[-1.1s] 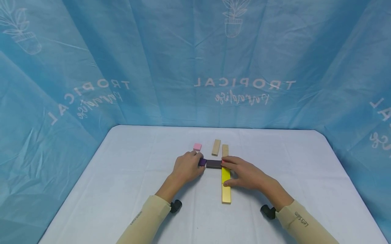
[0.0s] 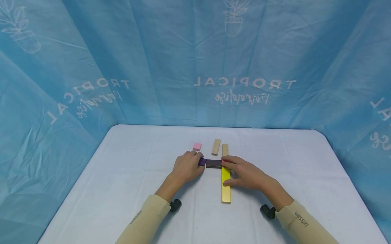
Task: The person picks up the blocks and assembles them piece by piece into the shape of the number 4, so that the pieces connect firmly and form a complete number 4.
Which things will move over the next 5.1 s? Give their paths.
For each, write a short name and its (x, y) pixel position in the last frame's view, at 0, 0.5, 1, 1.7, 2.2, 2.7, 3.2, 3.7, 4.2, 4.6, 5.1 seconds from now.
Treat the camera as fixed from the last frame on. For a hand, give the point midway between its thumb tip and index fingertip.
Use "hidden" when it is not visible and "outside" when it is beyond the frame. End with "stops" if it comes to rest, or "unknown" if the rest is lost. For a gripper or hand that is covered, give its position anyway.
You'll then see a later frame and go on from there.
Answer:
left hand: (199, 161) (199, 162) (197, 160) (203, 148) (206, 146) (211, 150) (210, 150) (210, 151) (209, 153) (206, 152) (204, 153)

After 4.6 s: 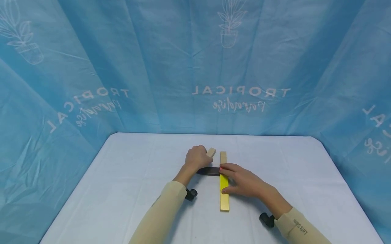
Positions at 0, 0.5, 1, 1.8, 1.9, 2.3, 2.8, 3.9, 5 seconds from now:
left hand: (204, 159) (202, 159) (200, 163) (199, 164) (199, 164) (199, 162) (200, 165) stops

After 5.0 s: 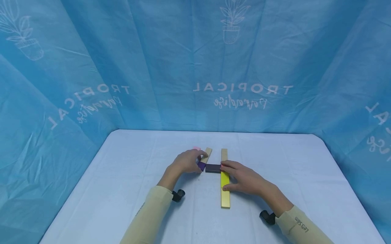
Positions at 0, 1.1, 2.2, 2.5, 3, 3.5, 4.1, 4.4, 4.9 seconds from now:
pink square block: hidden (196, 150) (197, 150) (197, 149) (198, 149) (201, 145) (209, 143) (212, 143) (214, 146)
left hand: (201, 164) (192, 151) (194, 150) (194, 149) (194, 149) (197, 145) (205, 143) (209, 143) (210, 146)

